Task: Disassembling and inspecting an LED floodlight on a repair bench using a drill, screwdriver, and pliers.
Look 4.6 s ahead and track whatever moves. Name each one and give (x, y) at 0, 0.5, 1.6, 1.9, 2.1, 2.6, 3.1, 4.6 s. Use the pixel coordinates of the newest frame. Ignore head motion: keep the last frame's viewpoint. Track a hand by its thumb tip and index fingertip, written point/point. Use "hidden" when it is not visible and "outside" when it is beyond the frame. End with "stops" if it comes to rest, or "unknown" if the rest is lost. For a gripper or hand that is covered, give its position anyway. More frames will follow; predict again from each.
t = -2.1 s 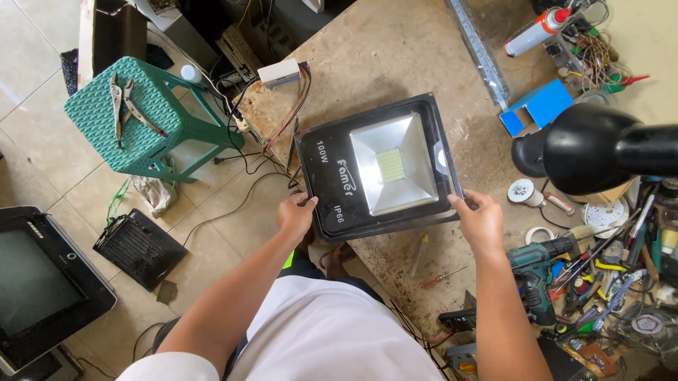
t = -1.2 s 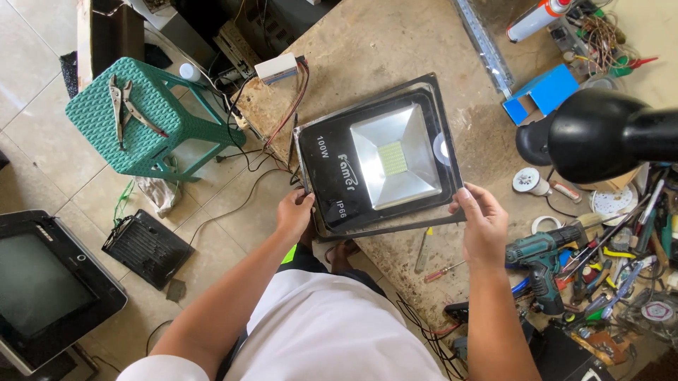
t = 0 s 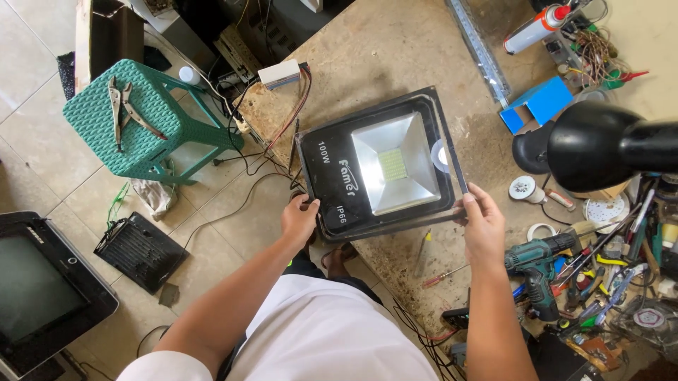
LED floodlight housing with reflector: (377, 166) (380, 166) (395, 163) (391, 160) (384, 161) (400, 149) (415, 148) (415, 148)
black-bordered Famer glass cover: (376, 167) (379, 167) (392, 163) (386, 161) (382, 163) (399, 150) (412, 151) (412, 151)
thin black rectangular retaining frame: (382, 164) (380, 165) (395, 162) (389, 159) (382, 159) (396, 146) (410, 146) (410, 146)
teal cordless drill: (537, 265) (537, 265) (537, 265) (537, 265) (537, 265) (537, 265) (533, 260) (555, 279)
left hand: (315, 201)/(305, 199) (320, 200)/(309, 201) (340, 214)/(326, 214) (344, 212)/(327, 212) (348, 210)/(328, 213) (386, 222)/(375, 220) (358, 239)/(347, 240) (296, 231)/(278, 221)
right hand: (467, 196)/(468, 185) (459, 221)/(464, 217) (419, 281)/(417, 272) (420, 286)/(418, 276) (428, 291)/(425, 281) (558, 312)/(558, 305) (552, 282)/(552, 282) (551, 264)/(545, 265)

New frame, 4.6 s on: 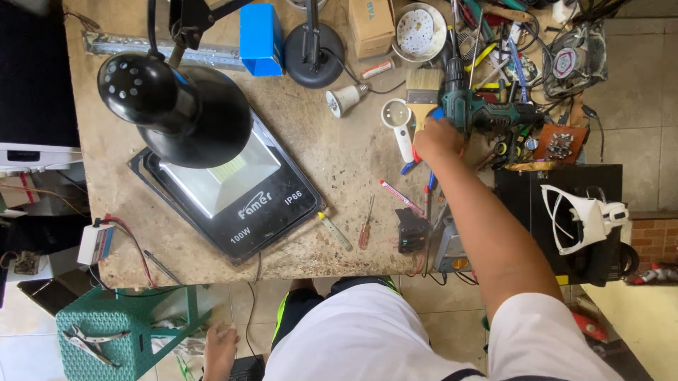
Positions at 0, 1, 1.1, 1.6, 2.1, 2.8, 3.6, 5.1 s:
LED floodlight housing with reflector: (231, 180) (236, 183) (240, 183) (245, 185) (247, 186) (249, 187) (249, 190) (251, 194)
black-bordered Famer glass cover: (235, 182) (240, 184) (244, 183) (249, 184) (253, 188) (252, 188) (253, 191) (255, 195)
thin black rectangular retaining frame: (227, 182) (240, 184) (244, 183) (250, 185) (252, 188) (253, 188) (254, 191) (256, 195)
green-handled needle-nose pliers: hidden (380, 237) (318, 277) (248, 297) (246, 288) (233, 289) (240, 287) (244, 286)
left hand: (232, 321)/(220, 323) (189, 229)/(186, 224) (193, 228)/(187, 222) (199, 223)/(191, 218) (198, 223)/(188, 217) (198, 223)/(188, 218) (230, 281)/(232, 273) (198, 223)/(192, 206)
right hand: (425, 131)/(428, 131) (379, 241)/(389, 243) (319, 281)/(325, 288) (252, 304)/(244, 302) (253, 287)/(256, 309) (244, 287)/(238, 307) (234, 297)/(229, 294) (232, 294)/(232, 299)

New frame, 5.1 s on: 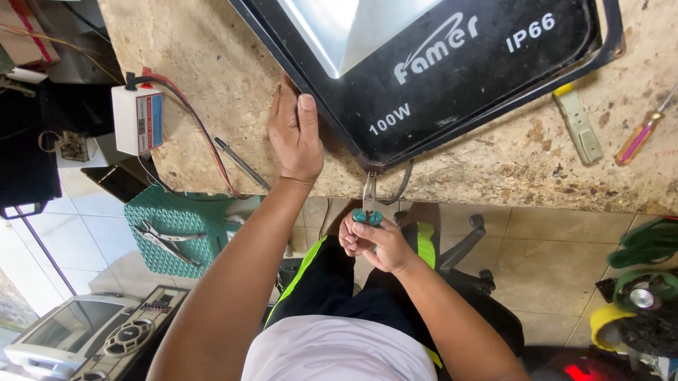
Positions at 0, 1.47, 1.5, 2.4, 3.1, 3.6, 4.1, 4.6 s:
LED floodlight housing with reflector: (408, 40) (398, 49) (398, 49) (392, 45) (404, 31) (406, 26) (406, 43) (410, 47)
black-bordered Famer glass cover: (415, 42) (402, 53) (402, 53) (399, 48) (411, 35) (410, 28) (413, 44) (415, 49)
thin black rectangular retaining frame: (418, 42) (404, 54) (404, 54) (400, 49) (414, 35) (412, 28) (416, 44) (417, 49)
green-handled needle-nose pliers: (368, 214) (339, 205) (339, 205) (341, 210) (364, 214) (372, 218) (357, 223) (357, 214)
left hand: (302, 99)/(288, 64) (310, 112)/(276, 70) (310, 112)/(276, 70) (302, 113)/(276, 75) (314, 110)/(281, 74) (316, 112)/(281, 68) (327, 120)/(280, 72) (330, 120)/(279, 73)
right hand: (352, 225)/(349, 231) (323, 215)/(307, 204) (323, 215)/(307, 206) (324, 217)/(320, 224) (351, 227)/(358, 236) (364, 233)/(366, 242) (341, 235)/(327, 220) (345, 224)/(329, 210)

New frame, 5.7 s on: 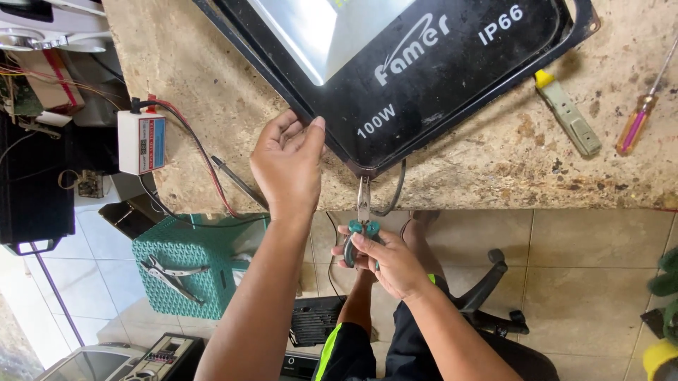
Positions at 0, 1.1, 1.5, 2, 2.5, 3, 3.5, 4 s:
LED floodlight housing with reflector: (381, 40) outside outside outside (363, 2) outside outside outside
black-bordered Famer glass cover: (390, 40) (366, 5) outside outside outside outside outside outside
thin black rectangular retaining frame: (392, 40) outside outside outside outside outside outside outside
green-handled needle-nose pliers: (363, 225) (474, 240) outside outside stops
right hand: (354, 235)/(340, 229) (463, 254)/(448, 239) (653, 35)/(664, 31) outside outside outside outside outside

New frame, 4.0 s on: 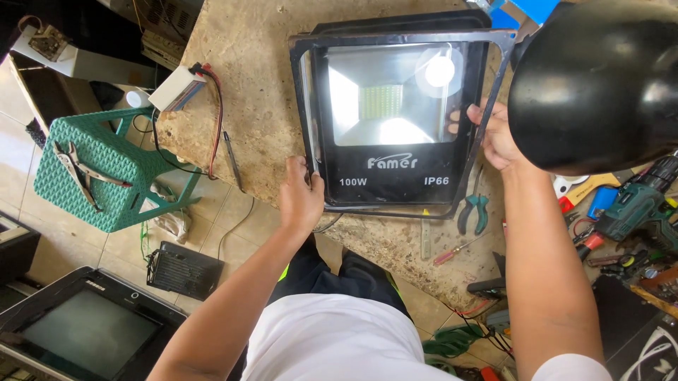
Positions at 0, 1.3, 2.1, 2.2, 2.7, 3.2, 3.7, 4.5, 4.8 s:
LED floodlight housing with reflector: (383, 119) (299, 153) (301, 148) (300, 148) (302, 156) (305, 154) (333, 131) stops
black-bordered Famer glass cover: (394, 122) (447, 121) (445, 41) (438, 35) (348, 11) outside (340, 5) hidden hidden
thin black rectangular retaining frame: (396, 125) (312, 149) (306, 142) (308, 140) (303, 167) (308, 160) (299, 150) (334, 131) (334, 131)
left hand: (316, 174)/(305, 163) (234, 184)/(225, 171) (239, 177)/(232, 163) (239, 182)/(231, 167) (246, 210)/(237, 195) (249, 202)/(241, 190) (244, 204)/(237, 188) (273, 153)/(270, 148) (247, 142)/(240, 135)
right hand: (465, 110)/(468, 109) (511, 125)/(513, 125) (515, 66)/(513, 63) (505, 54)/(503, 51) (426, 8)/(420, 7) outside outside (440, 118)/(449, 102) (365, 202)/(368, 196)

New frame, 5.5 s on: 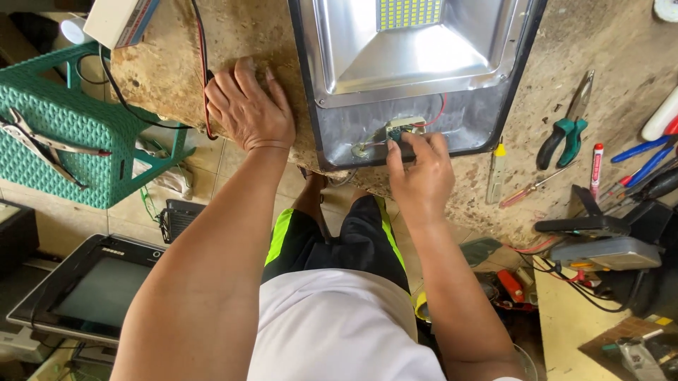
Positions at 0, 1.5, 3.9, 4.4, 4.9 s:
right hand: (393, 144)/(403, 135) (403, 188)/(398, 177) unknown

